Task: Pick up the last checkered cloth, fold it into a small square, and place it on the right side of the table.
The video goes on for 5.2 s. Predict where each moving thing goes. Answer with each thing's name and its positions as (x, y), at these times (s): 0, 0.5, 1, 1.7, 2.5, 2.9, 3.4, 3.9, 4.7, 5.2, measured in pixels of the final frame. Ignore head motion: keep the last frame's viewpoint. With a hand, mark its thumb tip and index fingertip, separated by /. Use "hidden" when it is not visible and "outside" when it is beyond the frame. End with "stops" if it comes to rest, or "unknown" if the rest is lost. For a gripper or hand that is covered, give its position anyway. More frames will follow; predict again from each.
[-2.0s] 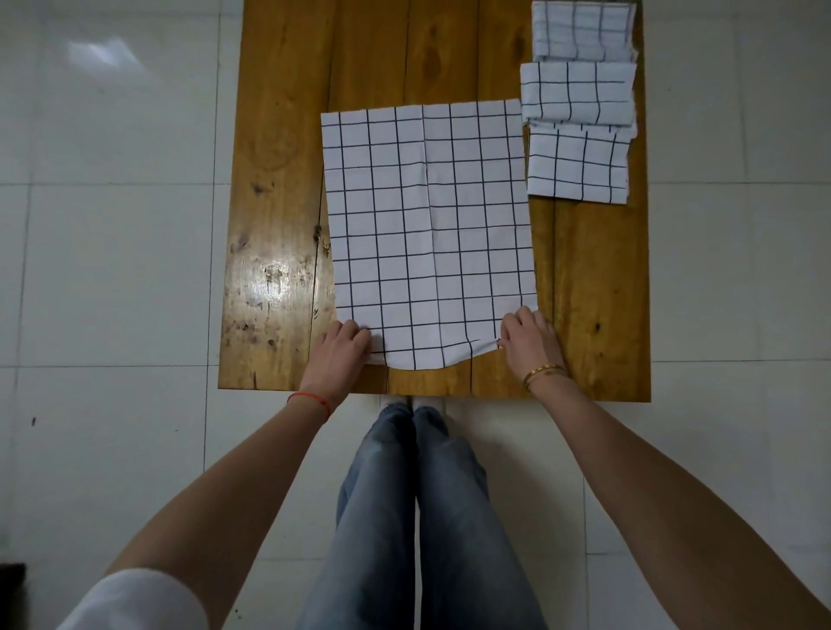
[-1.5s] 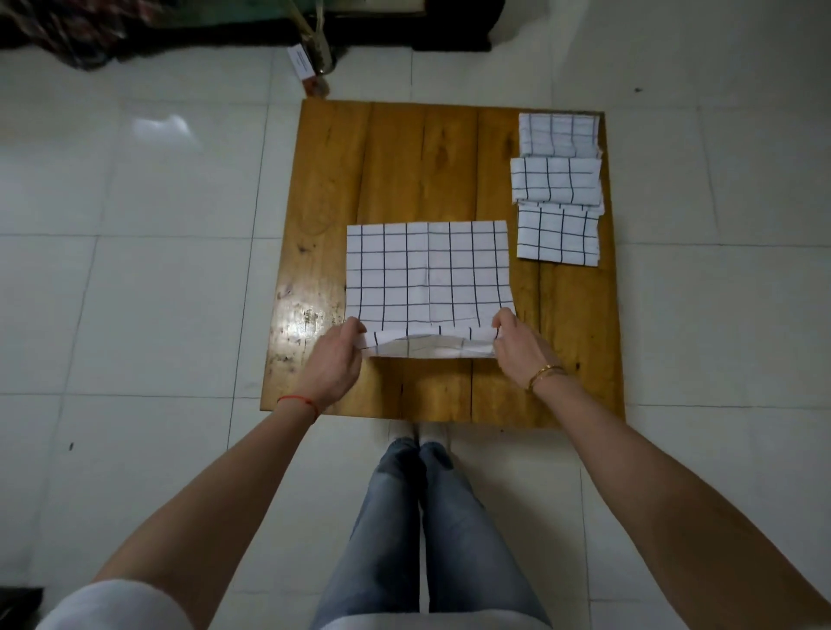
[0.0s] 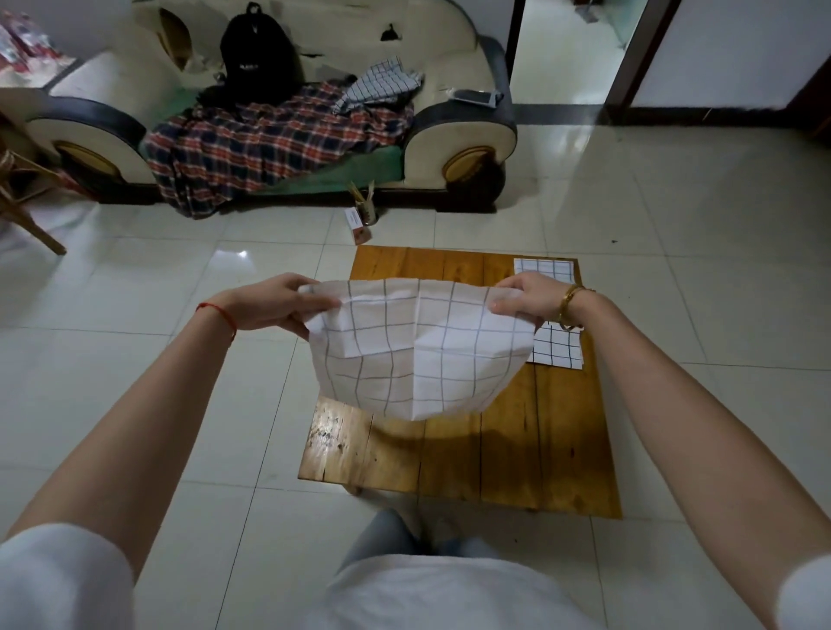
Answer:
white checkered cloth: (418, 351) (408, 343) (411, 328) (415, 333) (418, 381) (417, 381) (417, 379) (419, 352) (417, 365) (413, 367)
left hand: (337, 302)/(343, 309) (345, 256)/(344, 265) (364, 263)/(363, 265) (363, 308)/(367, 306) (359, 391)/(371, 391) (359, 339)/(355, 343) (365, 339)/(358, 346) (365, 325)/(356, 327) (364, 355)/(356, 334) (355, 352)/(350, 334)
right hand: (491, 305)/(493, 309) (480, 265)/(487, 260) (475, 274)/(477, 279) (477, 312)/(472, 314) (469, 395)/(469, 388) (483, 338)/(485, 343) (474, 333)/(478, 344) (478, 319)/(482, 325) (473, 343)/(478, 334) (467, 348)/(478, 339)

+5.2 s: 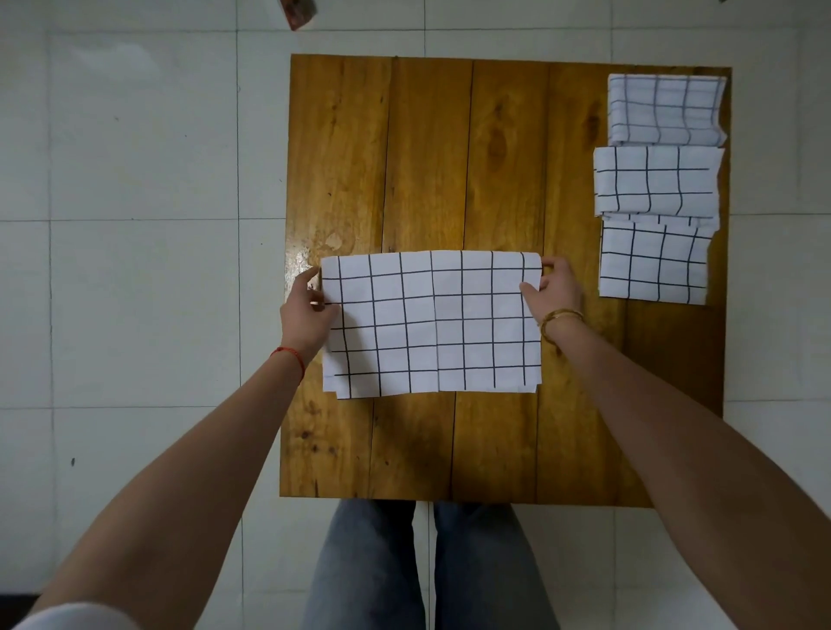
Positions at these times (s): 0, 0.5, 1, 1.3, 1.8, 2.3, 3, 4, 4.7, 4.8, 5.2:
white checkered cloth: (434, 322) (426, 320) (423, 317) (421, 315) (421, 314) (420, 315) (422, 320) (397, 310) (439, 320) (444, 317) (446, 317)
left hand: (332, 304)/(317, 268) (317, 301)/(318, 263) (351, 299)/(351, 259) (344, 299)/(345, 256) (343, 303)/(341, 256) (331, 286)/(333, 249) (329, 276)/(317, 266) (325, 270)/(322, 252) (445, 302)/(435, 256) (456, 309)/(440, 259) (446, 314)/(443, 272)
right hand: (525, 282)/(543, 262) (505, 292)/(524, 246) (422, 284)/(412, 248) (390, 285)/(384, 247) (482, 282)/(494, 247) (457, 284)/(465, 247) (427, 305)/(428, 248) (393, 309)/(410, 250) (480, 272)/(467, 277) (499, 267)/(480, 284) (482, 294)/(487, 296)

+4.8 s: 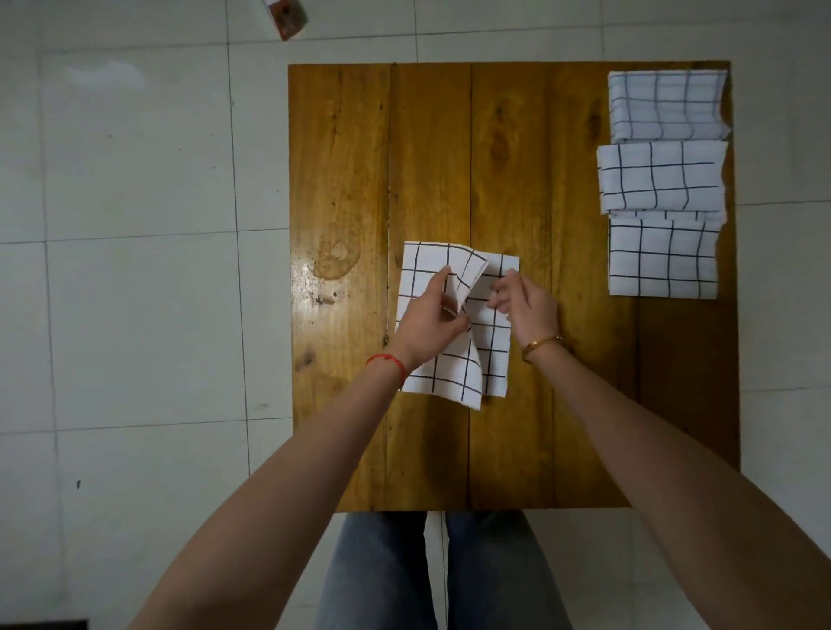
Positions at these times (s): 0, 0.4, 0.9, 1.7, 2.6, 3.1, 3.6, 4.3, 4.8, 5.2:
white checkered cloth: (456, 323) (458, 322) (461, 321) (464, 322) (463, 320) (464, 320) (462, 321) (463, 320) (463, 323) (464, 306)
left hand: (469, 314)/(450, 265) (458, 320)/(452, 278) (402, 322)/(414, 275) (411, 318)/(425, 278) (409, 295)/(425, 256) (396, 341)/(415, 304) (364, 402)/(407, 375) (406, 351)/(426, 318) (405, 351)/(425, 314) (409, 344)/(424, 308)
right hand: (509, 270)/(490, 288) (493, 298)/(497, 300) (504, 298)/(509, 300) (471, 286)/(465, 249) (490, 292)/(496, 252) (466, 300)/(459, 262) (463, 304)/(457, 263) (484, 256)/(488, 236) (488, 258)/(489, 243) (485, 246)/(477, 240)

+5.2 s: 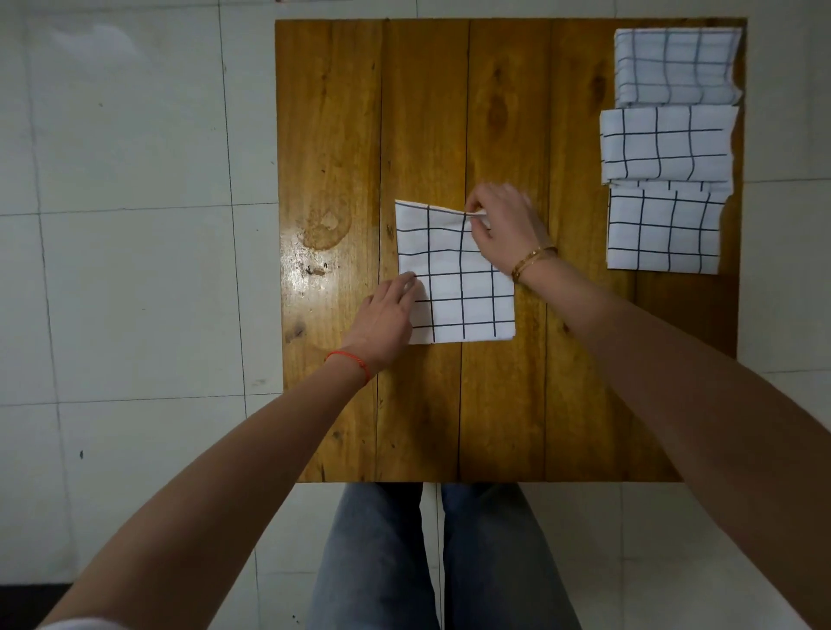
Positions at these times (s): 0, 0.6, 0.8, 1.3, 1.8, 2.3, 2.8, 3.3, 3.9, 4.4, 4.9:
white checkered cloth: (456, 277) (453, 300) (452, 301) (451, 302) (452, 301) (449, 302) (450, 303) (449, 303) (453, 307) (512, 342) (614, 413)
left hand: (399, 316)/(415, 279) (370, 310)/(403, 285) (369, 302)/(385, 278) (398, 321)/(408, 276) (388, 324)/(407, 278) (379, 366)/(406, 318) (378, 371)/(407, 322) (404, 329)/(381, 324) (407, 326)/(395, 322) (462, 373)/(452, 345) (572, 447)/(560, 408)
right hand: (478, 214)/(470, 208) (476, 336)/(465, 320) (472, 330)/(468, 318) (433, 312)/(426, 272) (496, 304)/(501, 272) (440, 360)/(429, 325) (509, 367)/(499, 341) (493, 271)/(499, 256) (499, 281)/(503, 276) (578, 321)/(572, 321) (713, 417)/(693, 417)

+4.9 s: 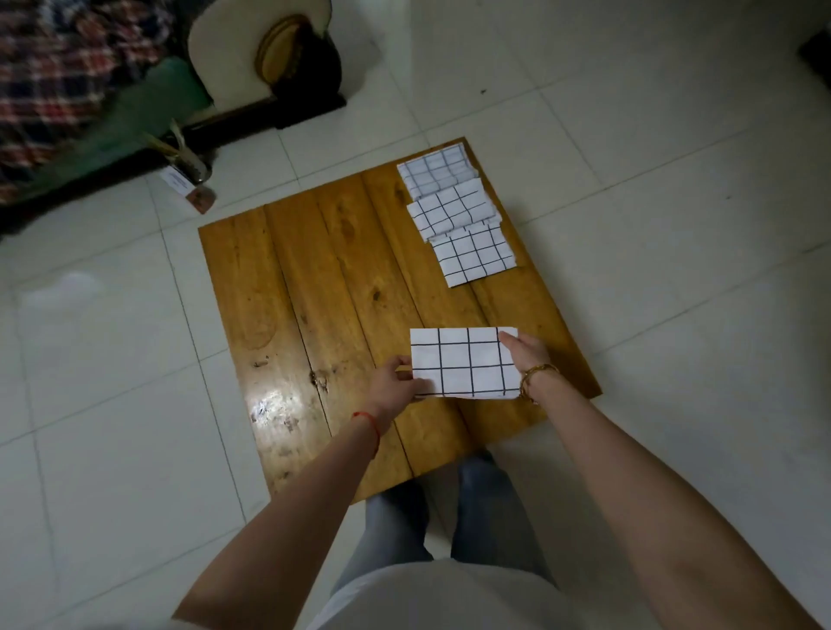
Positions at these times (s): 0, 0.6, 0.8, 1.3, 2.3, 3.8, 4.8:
white checkered cloth: (465, 362) (520, 305) (505, 303) (493, 303) stops
left hand: (429, 384)/(419, 367) (493, 324)/(482, 317) (481, 320)/(469, 314) (469, 321)/(457, 314) (530, 319)/(522, 315) (527, 317)/(519, 326) (515, 307)/(507, 317)
right hand: (501, 334)/(497, 340) (551, 272)/(547, 279) (534, 269)/(534, 277) (523, 273)/(524, 281) (588, 250)/(577, 249) (498, 250)/(491, 254) (485, 271)/(482, 274)

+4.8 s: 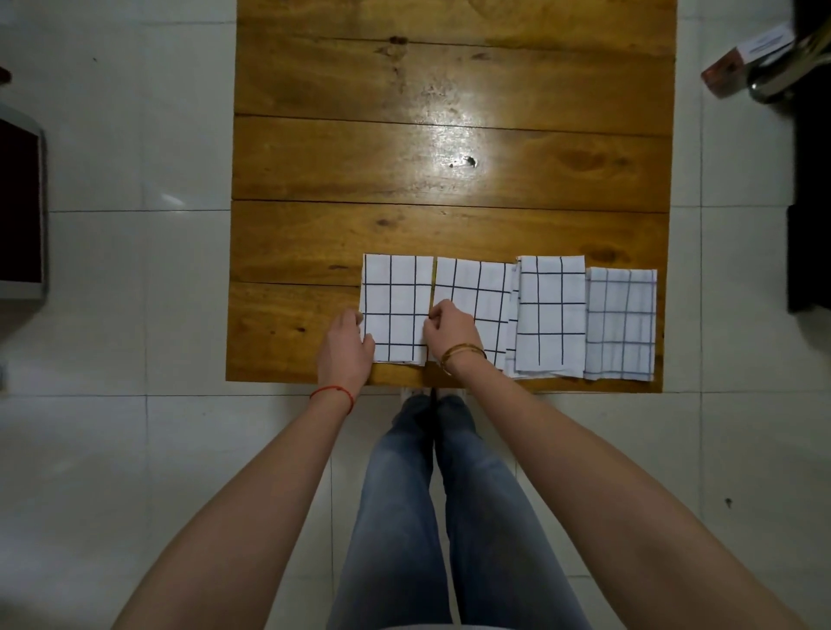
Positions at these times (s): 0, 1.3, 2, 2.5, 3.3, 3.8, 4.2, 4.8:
left hand: (367, 333)/(360, 317) (447, 337)/(454, 309) (495, 346)/(501, 332) (530, 337)/(541, 308) (593, 353)/(586, 311) (585, 364)/(582, 322) (490, 346)/(488, 322) (489, 348)/(488, 320)
right hand: (431, 317)/(431, 315) (554, 309)/(563, 296) (574, 322)/(579, 310) (629, 318)/(634, 308) (644, 319)/(650, 306) (645, 323)/(648, 309) (600, 313)/(601, 296) (571, 310)/(571, 296)

